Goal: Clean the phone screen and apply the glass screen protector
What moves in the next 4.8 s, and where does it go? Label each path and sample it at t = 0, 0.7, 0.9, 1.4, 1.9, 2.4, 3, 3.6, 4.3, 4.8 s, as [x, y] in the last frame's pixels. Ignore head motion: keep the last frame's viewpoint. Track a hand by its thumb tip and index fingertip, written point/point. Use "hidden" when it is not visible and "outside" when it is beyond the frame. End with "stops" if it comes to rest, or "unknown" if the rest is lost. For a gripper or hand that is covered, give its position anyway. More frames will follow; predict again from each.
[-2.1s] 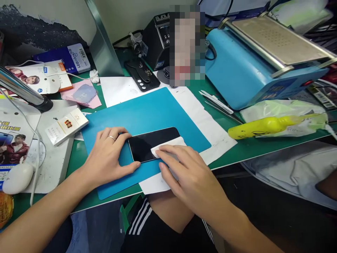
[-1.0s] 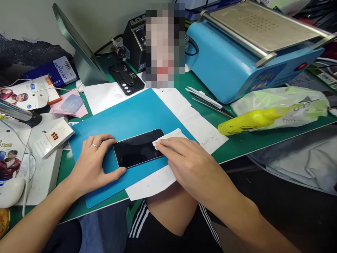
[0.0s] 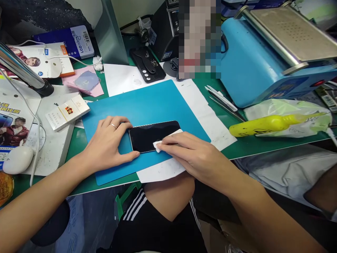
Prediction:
white cleaning wipe: [164, 141] [160, 145] [158, 141] [153, 138] [158, 143] [159, 144] [170, 131] [170, 117] [149, 133] [162, 137]
right hand: [169, 150]/[156, 149] [164, 142]/[168, 150] [163, 138]/[165, 146] [158, 139]/[166, 145] [160, 140]/[168, 146] [162, 142]/[168, 147] [175, 143]/[169, 136] [164, 139]/[166, 120] [121, 174]/[129, 139] [171, 138]/[163, 144]

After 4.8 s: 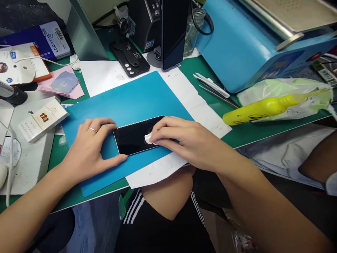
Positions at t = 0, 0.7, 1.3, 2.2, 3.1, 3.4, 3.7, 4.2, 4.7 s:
white cleaning wipe: [149, 138] [145, 139] [148, 139] [149, 135] [147, 145] [149, 139] [146, 143] [145, 139] [144, 142]
right hand: [158, 138]/[151, 144] [150, 139]/[154, 144] [151, 139]/[155, 144] [152, 139]/[158, 142] [147, 145]/[156, 149] [151, 140]/[156, 144] [149, 141]/[156, 145] [149, 142]/[156, 147] [147, 143]/[153, 148]

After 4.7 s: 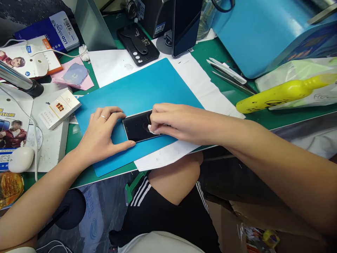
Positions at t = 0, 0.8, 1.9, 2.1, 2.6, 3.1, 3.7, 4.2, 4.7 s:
white cleaning wipe: [151, 129] [153, 128] [144, 136] [129, 139] [134, 132] [123, 125] [123, 135] [139, 132] [149, 125]
left hand: [135, 142]/[126, 120] [136, 143]/[126, 120] [137, 147]/[128, 121] [137, 148]/[128, 121] [137, 149]/[128, 122] [136, 149]/[126, 123] [139, 152]/[128, 122] stops
right hand: [154, 129]/[160, 134] [154, 129]/[161, 133] [145, 136]/[151, 143] [135, 138]/[138, 145] [137, 129]/[142, 135] [129, 123]/[132, 129] [126, 134]/[129, 142] [141, 131]/[142, 138] [149, 125]/[151, 131]

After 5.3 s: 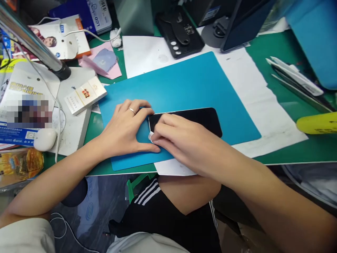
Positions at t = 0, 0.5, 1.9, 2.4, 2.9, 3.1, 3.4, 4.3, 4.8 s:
white cleaning wipe: [151, 136] [203, 132] [196, 94] stops
left hand: [162, 153]/[153, 116] [160, 153]/[152, 115] [160, 148]/[149, 114] [159, 148]/[152, 117] stops
right hand: [157, 138]/[160, 147] [207, 133]/[207, 139] [161, 110]/[148, 116] [161, 114]/[153, 124] [161, 111]/[154, 122] [163, 113]/[155, 121] [161, 111]/[155, 121] [158, 108]/[155, 121] [161, 107]/[158, 120]

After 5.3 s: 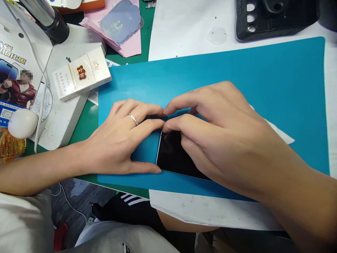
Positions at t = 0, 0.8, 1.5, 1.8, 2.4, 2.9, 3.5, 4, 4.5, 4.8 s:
white cleaning wipe: [274, 129] [274, 129] [274, 129] [274, 129] [274, 129] [274, 129] [274, 129] [274, 129] [274, 129] outside
left hand: [161, 171]/[166, 131] [163, 171]/[166, 131] [162, 171]/[167, 131] [161, 170]/[168, 131] [161, 170]/[166, 130] [163, 171]/[168, 127] [159, 164]/[173, 124] [152, 156]/[180, 120] [152, 150]/[185, 120] [153, 149]/[189, 118]
right hand: [181, 125]/[172, 140] [180, 125]/[170, 138] [180, 124]/[169, 138] [181, 125]/[170, 137] [180, 124]/[170, 137] [189, 123]/[170, 135] [254, 83]/[217, 104] [271, 54]/[246, 73] [223, 85]/[245, 77] [242, 63]/[249, 73]

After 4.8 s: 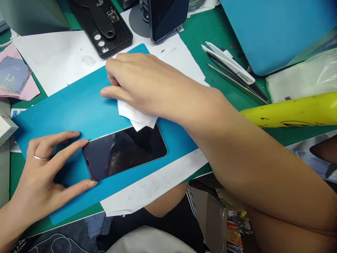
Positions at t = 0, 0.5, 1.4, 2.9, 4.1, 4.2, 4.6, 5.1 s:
white cleaning wipe: [136, 115] [136, 116] [134, 104] [134, 106] [128, 101] [128, 95] hidden hidden
glass screen protector: hidden hidden hidden hidden hidden hidden [122, 149] [99, 115]
left hand: [90, 172]/[91, 140] [90, 173]/[91, 141] [92, 172]/[88, 143] [92, 172]/[90, 140] [89, 175]/[86, 142] [89, 175]/[86, 142] [88, 176]/[83, 143] [51, 145]/[66, 130]
right hand: [105, 91]/[116, 93] [101, 97]/[123, 95] [114, 64]/[114, 65] [115, 68]/[119, 74] [113, 60]/[118, 70] [112, 54]/[117, 65] [94, 25]/[116, 49] unknown

